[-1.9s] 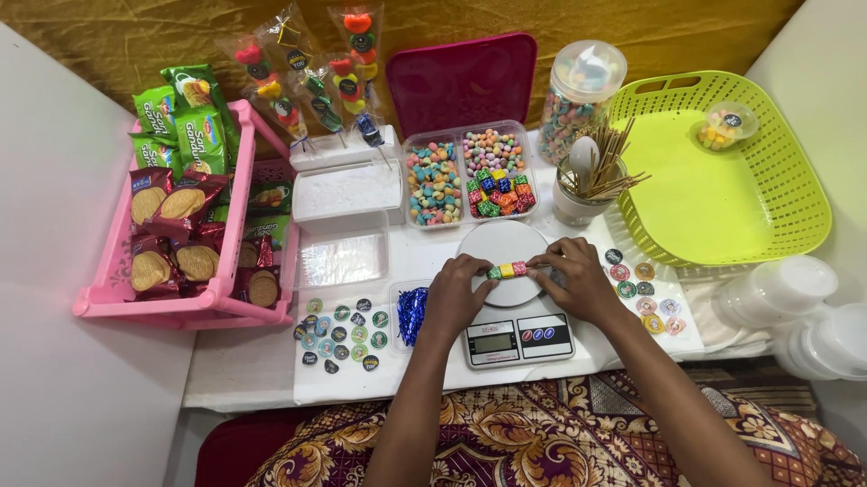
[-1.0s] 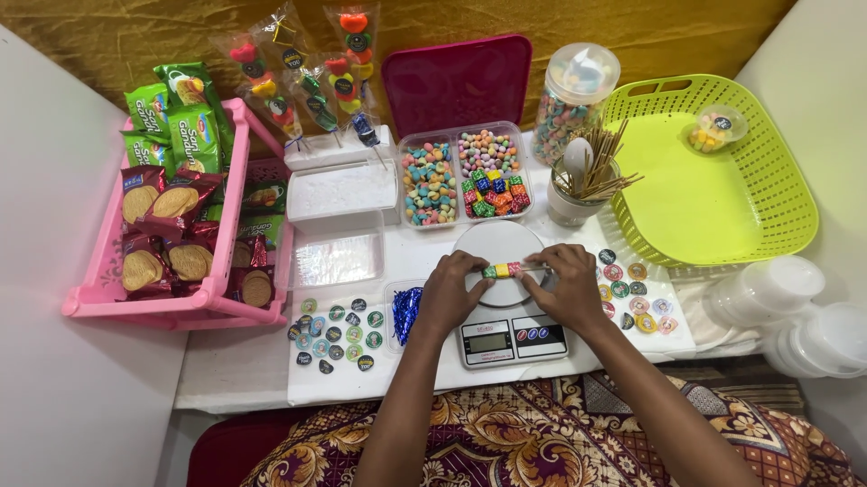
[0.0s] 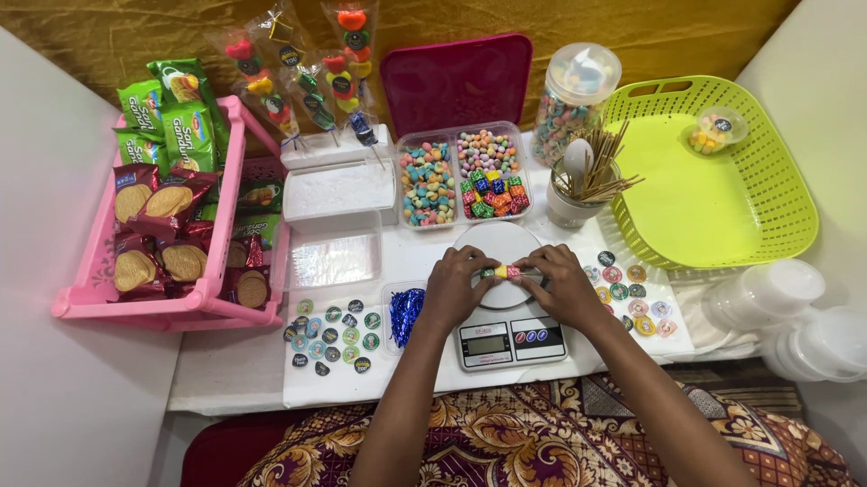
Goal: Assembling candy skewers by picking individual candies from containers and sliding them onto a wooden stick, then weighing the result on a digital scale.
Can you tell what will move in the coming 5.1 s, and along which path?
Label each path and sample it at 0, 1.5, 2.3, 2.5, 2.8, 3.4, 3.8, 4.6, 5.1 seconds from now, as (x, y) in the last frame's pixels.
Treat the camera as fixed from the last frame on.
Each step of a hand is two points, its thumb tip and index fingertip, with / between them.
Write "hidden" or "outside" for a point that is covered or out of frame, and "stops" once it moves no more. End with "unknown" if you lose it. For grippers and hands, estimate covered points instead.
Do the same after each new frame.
wooden skewer with three cube candies: (511, 272) (517, 274) (510, 273) (506, 272) (495, 271) (495, 266) (496, 268) (502, 259) (494, 276)
left hand: (495, 279)/(497, 266) (445, 307)/(443, 302) (436, 328)/(434, 325) (454, 323)/(452, 314) (484, 284)/(485, 267) (492, 301)/(488, 259) (496, 294)/(492, 263) (491, 288)/(490, 267) (495, 284)/(491, 269)
right hand: (515, 279)/(516, 266) (495, 309)/(512, 311) (487, 295)/(503, 257) (483, 290)/(498, 256) (478, 300)/(481, 259) (505, 307)/(501, 252) (501, 301)/(503, 251) (503, 289)/(519, 246) (510, 283)/(520, 245)

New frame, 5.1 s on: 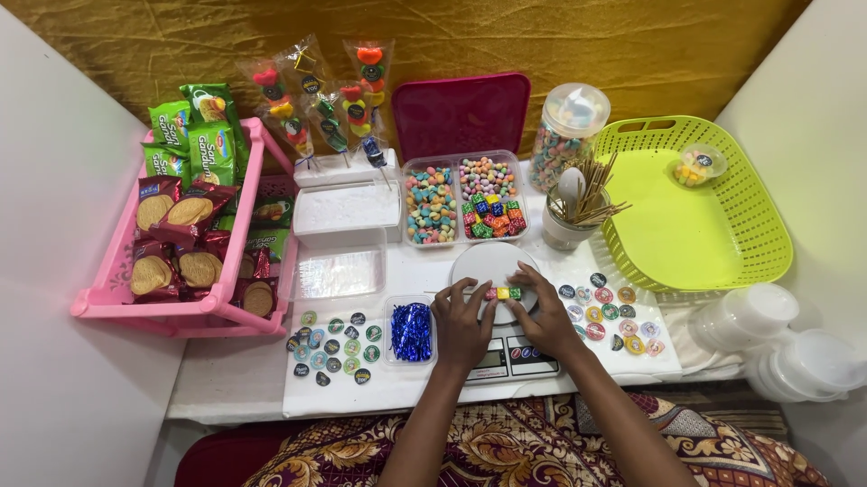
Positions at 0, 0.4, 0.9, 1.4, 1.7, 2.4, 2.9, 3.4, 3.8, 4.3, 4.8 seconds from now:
left hand: (495, 301)/(490, 286) (494, 300)/(491, 288) (494, 301)/(492, 288) (495, 300)/(492, 289) (494, 299)/(492, 289) (496, 301)/(492, 284) (496, 300)/(492, 286) (497, 304)/(488, 291) (459, 282)/(456, 268) (362, 285)/(338, 266) (349, 283)/(333, 258)
right hand: (508, 300)/(518, 264) (509, 300)/(519, 267) (507, 301)/(516, 267) (507, 301)/(515, 269) (507, 301)/(512, 278) (506, 302)/(507, 285) (505, 302)/(506, 285) (501, 306)/(507, 279) stops

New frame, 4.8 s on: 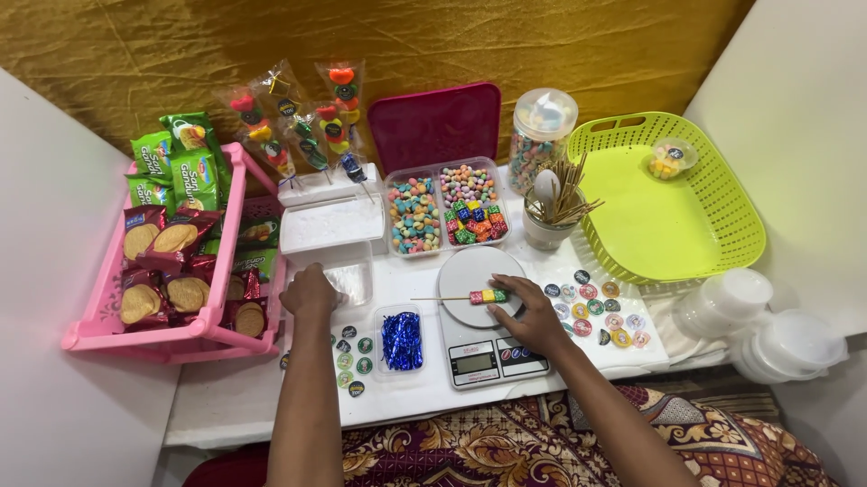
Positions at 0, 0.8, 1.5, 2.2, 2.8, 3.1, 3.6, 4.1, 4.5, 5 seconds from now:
small clear plastic bag: hidden (308, 264) (463, 296) (492, 303) (482, 317) (479, 315) (484, 313) (480, 317) (478, 308) (471, 313)
left hand: (339, 298)/(322, 275) (300, 230)/(309, 253) (473, 293)/(486, 285) (505, 318)/(509, 311) (459, 308)/(471, 293) (480, 309)/(482, 319) (455, 304)/(471, 309) (440, 302)/(449, 296) (491, 318)/(492, 310) (500, 319)/(491, 314)
right hand: (489, 308)/(495, 281) (490, 305)/(494, 283) (498, 310)/(494, 288) (513, 293)/(512, 298) (500, 335)/(506, 332) (508, 299)/(500, 299) (527, 291)/(506, 294) (509, 340)/(492, 326) (494, 317)/(502, 328) (496, 314)/(488, 308)

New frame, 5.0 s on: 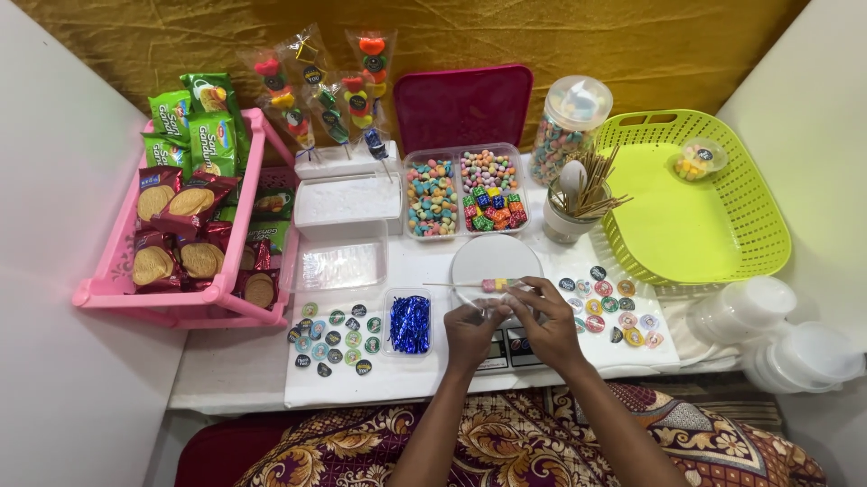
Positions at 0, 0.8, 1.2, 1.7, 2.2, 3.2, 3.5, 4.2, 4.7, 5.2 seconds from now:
wooden skewer with three cube candies: (489, 285) (489, 285) (489, 285) (489, 285) (499, 282) (517, 284) (514, 290) (517, 290) (539, 289) (535, 292)
small clear plastic bag: (488, 298) (492, 298) (481, 295) (484, 295) (415, 282) (406, 271) (403, 269) (442, 273) (470, 276) (471, 275)
left hand: (516, 306)/(507, 300) (460, 289)/(478, 266) (469, 269)/(467, 274) (483, 276)/(484, 278) (390, 262)/(397, 245) (376, 258)/(389, 238) (369, 256)/(385, 236) (411, 256)/(426, 235) (443, 256)/(450, 246) (443, 257)/(450, 245)
right hand: (513, 300)/(506, 294) (499, 321)/(503, 290) (494, 322)/(494, 291) (489, 322)/(503, 305) (458, 297)/(454, 283) (469, 318)/(483, 317) (435, 314)/(449, 312) (501, 305)/(526, 302) (554, 303)/(545, 282) (538, 304)/(539, 286)

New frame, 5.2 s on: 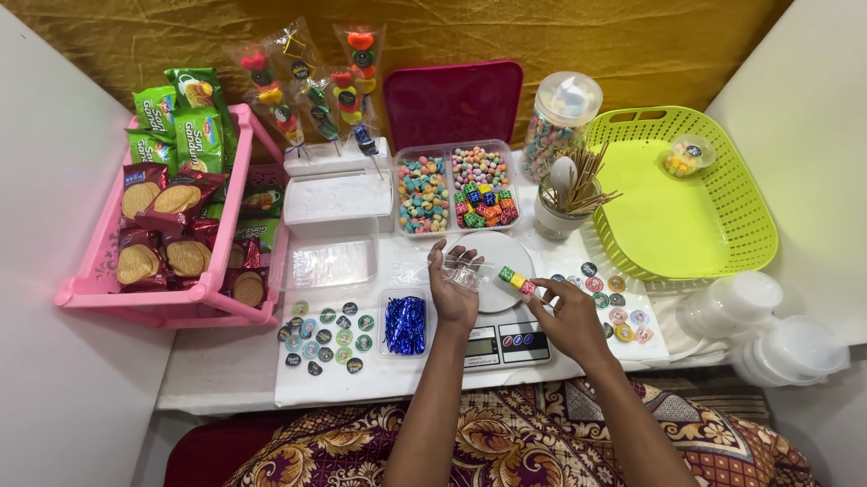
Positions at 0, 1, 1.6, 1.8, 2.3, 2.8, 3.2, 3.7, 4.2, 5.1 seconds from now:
wooden skewer with three cube candies: (528, 288) (497, 280) (498, 275) (499, 275) (496, 269) (501, 268) (488, 262) stops
small clear plastic bag: (465, 272) (493, 280) (494, 276) (495, 276) (493, 269) (498, 268) (489, 266) (494, 269) (496, 265) (489, 261)
left hand: (436, 254)/(443, 242) (484, 270)/(511, 249) (498, 263)/(511, 247) (499, 264)/(512, 247) (506, 266)/(518, 247) (514, 272)/(528, 252) (496, 260)/(510, 244) (498, 262)/(508, 245) (511, 266)/(523, 252) (501, 258)/(511, 252)
right hand: (532, 300)/(533, 282) (499, 296)/(507, 286) (503, 295)/(504, 294) (507, 294)/(504, 296) (510, 295)/(505, 301) (516, 298)/(511, 302) (520, 294)/(507, 297) (525, 290)/(527, 290) (516, 273)/(519, 270) (491, 287)/(504, 282)

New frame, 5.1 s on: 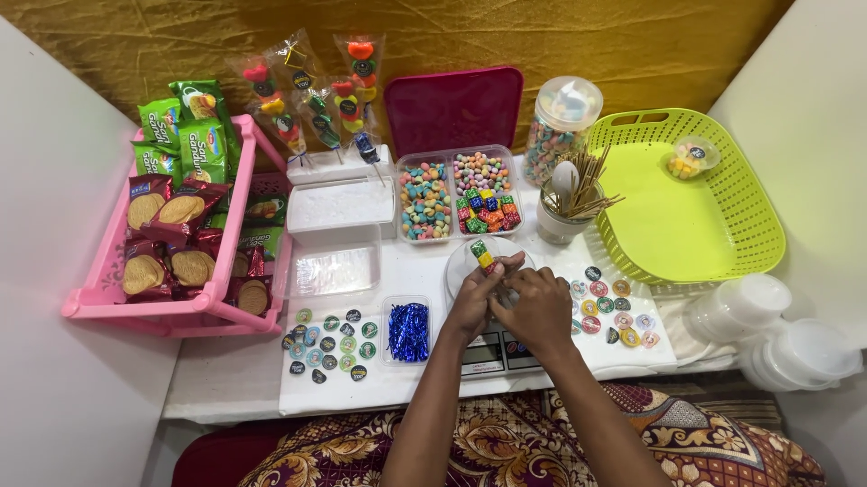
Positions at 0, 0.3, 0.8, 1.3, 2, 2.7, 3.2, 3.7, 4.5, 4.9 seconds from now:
wooden skewer with three cube candies: (492, 269) (491, 270) (490, 271) (514, 259) (486, 252) stops
small clear plastic bag: (489, 266) (489, 266) (489, 267) (512, 259) (493, 266) stops
left hand: (501, 263)/(512, 257) (503, 265)/(516, 258) (503, 267)/(515, 250) (520, 268)/(526, 267) (493, 258)/(509, 258) (497, 259)/(511, 258) (484, 255)/(499, 251) (483, 255)/(498, 251) (491, 255)/(505, 251) (491, 258)/(502, 256)
right hand: (492, 292)/(505, 287) (502, 285)/(506, 289) (501, 287)/(506, 288) (521, 280)/(522, 278) (532, 304)/(519, 273) (504, 289)/(505, 287) (530, 287)/(505, 274) (509, 307)/(516, 292) (511, 300)/(523, 302) (407, 349)/(410, 338)

